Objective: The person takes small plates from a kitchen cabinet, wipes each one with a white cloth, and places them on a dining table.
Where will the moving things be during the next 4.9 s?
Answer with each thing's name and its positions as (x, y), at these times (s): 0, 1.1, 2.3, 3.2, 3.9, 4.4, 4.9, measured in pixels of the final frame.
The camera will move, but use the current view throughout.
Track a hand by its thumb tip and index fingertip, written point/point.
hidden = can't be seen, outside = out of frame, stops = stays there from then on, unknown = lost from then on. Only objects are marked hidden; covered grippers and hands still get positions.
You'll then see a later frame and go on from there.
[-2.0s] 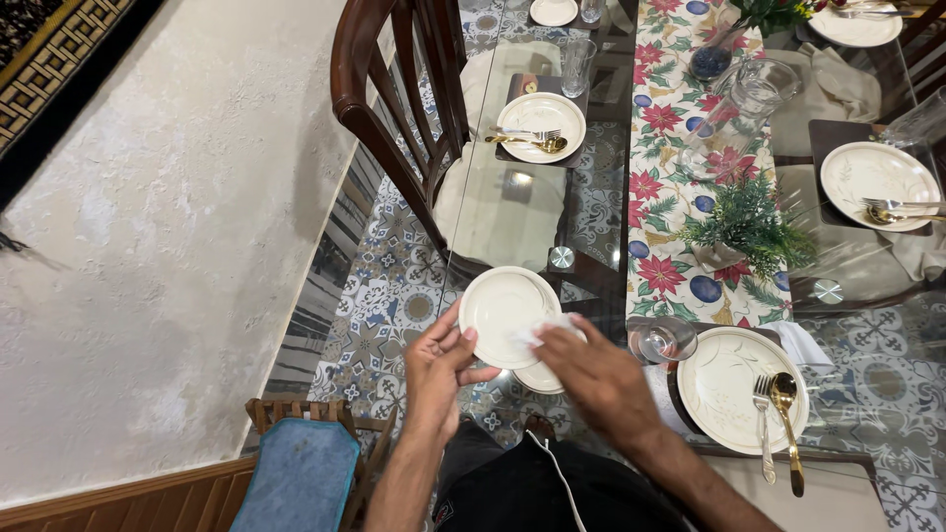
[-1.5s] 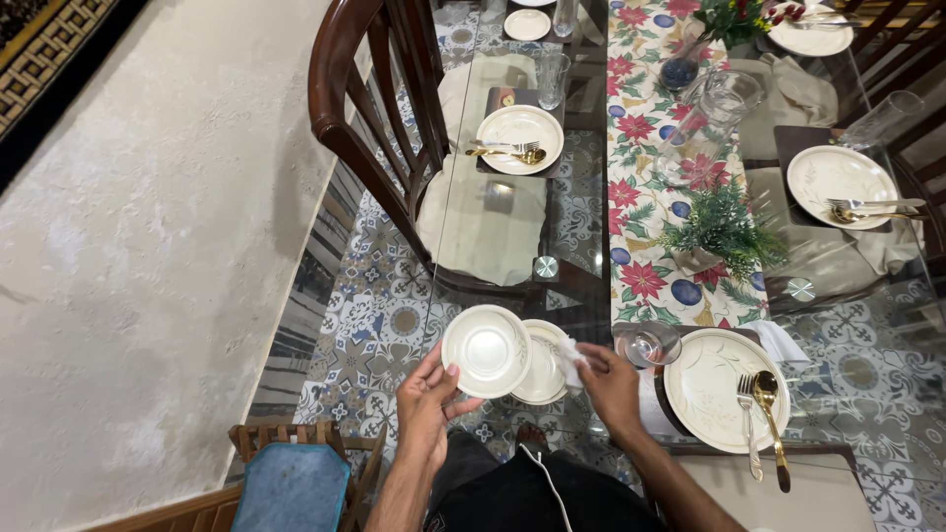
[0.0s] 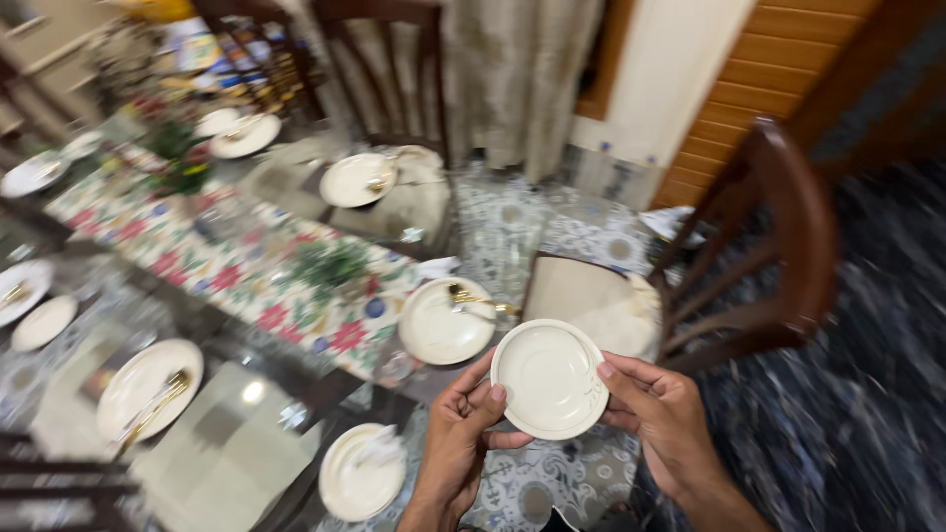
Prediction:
small cream plate: (550, 380) outside (915, 37) (658, 27) (524, 26) (441, 60) (364, 117)
left hand: (505, 387)/(505, 350) outside (899, 36)/(869, 40) (660, 28)/(633, 50) (533, 33)/(516, 53) (450, 76)/(436, 90) (365, 135)/(353, 145)
right hand: (606, 371)/(594, 359) outside (944, 31)/(910, 48) (659, 13)/(644, 31) (514, 20)/(508, 37) (435, 50)/(430, 64) (363, 105)/(360, 113)

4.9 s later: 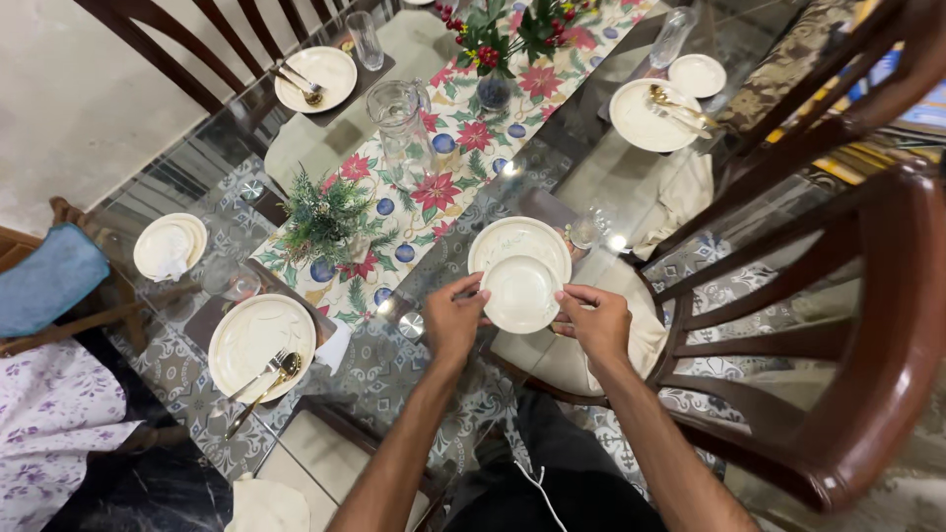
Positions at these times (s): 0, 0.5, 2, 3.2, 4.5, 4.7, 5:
small cream plate: (520, 294) (533, 248) (526, 242) (531, 251) (544, 182) stops
left hand: (488, 292)/(482, 273) (506, 248)/(503, 231) (428, 275)/(443, 268) (505, 249)/(499, 244) (519, 188)/(519, 177) stops
right hand: (559, 295)/(561, 290) (559, 258)/(563, 258) (529, 251)/(515, 261) (544, 269)/(553, 276) (542, 209)/(552, 203) (540, 211)/(553, 205) (536, 215)/(556, 210)

